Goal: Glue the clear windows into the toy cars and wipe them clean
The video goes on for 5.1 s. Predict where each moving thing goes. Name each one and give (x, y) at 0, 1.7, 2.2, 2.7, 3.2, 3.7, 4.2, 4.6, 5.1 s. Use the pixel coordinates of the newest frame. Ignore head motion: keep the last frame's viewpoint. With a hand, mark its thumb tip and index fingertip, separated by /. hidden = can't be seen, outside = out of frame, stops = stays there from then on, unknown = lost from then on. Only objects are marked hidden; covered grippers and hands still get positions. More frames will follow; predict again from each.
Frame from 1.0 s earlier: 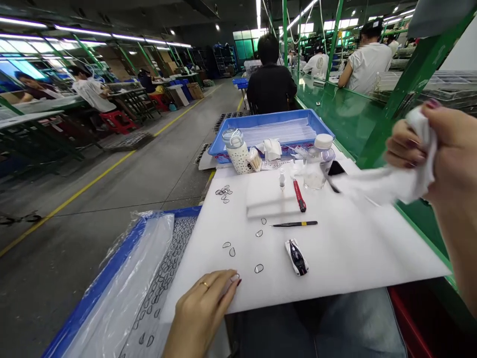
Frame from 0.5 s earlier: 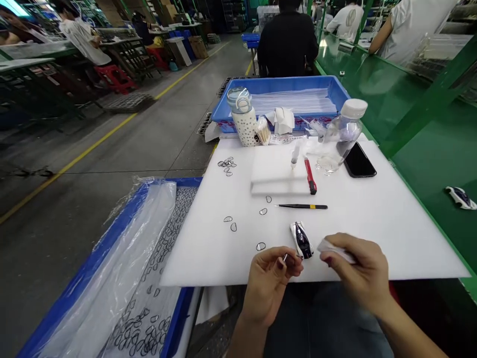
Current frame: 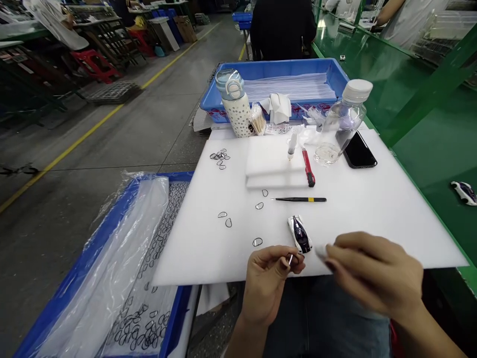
white tissue: (323, 253) (344, 214) (356, 223) stops
white and black toy car: (300, 234) (304, 236) (469, 207) outside stops
white and black toy car: (465, 193) (465, 193) outside outside (318, 260) (307, 259) (304, 252) stops
glue syringe: (292, 145) (292, 145) (292, 145) (292, 145) (292, 145) (312, 208) (352, 229) (351, 230) (356, 233)
left hand: (292, 259)/(295, 254) (314, 253)/(300, 218) unknown
right hand: (332, 254)/(322, 253) (347, 216)/(343, 203) (441, 211)/(455, 193) outside (287, 159)/(289, 158) (317, 202)/(306, 212) (392, 203)/(353, 249) (374, 200)/(349, 250) (344, 221)/(346, 251)

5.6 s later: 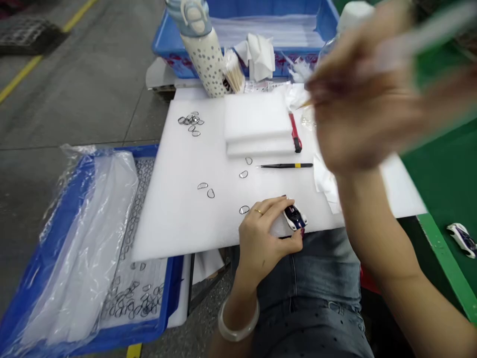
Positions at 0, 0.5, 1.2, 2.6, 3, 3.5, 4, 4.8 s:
white tissue: (326, 183) (326, 183) (350, 186) hidden (287, 202) (277, 219) (316, 188) (312, 205)
white and black toy car: (294, 217) (288, 208) stops
glue syringe: (296, 147) (264, 124) stops
clear black-rimmed car window: (244, 210) (244, 210) (242, 210) (265, 215) (258, 213) (264, 219) (268, 218) hidden
left hand: (291, 227)/(294, 203) (286, 225)/(293, 207) (241, 209)/(245, 207) (267, 218)/(267, 209) (259, 214)/(264, 207) (265, 217)/(267, 212) (266, 220)/(265, 210) (291, 214)/(292, 206)

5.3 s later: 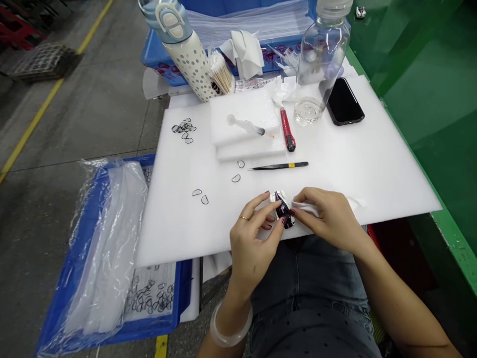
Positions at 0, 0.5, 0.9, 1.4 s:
white tissue: (306, 207) (307, 207) (306, 214) (300, 215)
left hand: (280, 217)/(280, 202) (279, 217)/(280, 200) (284, 223)/(287, 193) (281, 222)/(284, 192)
right hand: (293, 208)/(297, 208) (293, 208)/(298, 208) (310, 217)/(305, 215) (295, 216)/(291, 213)

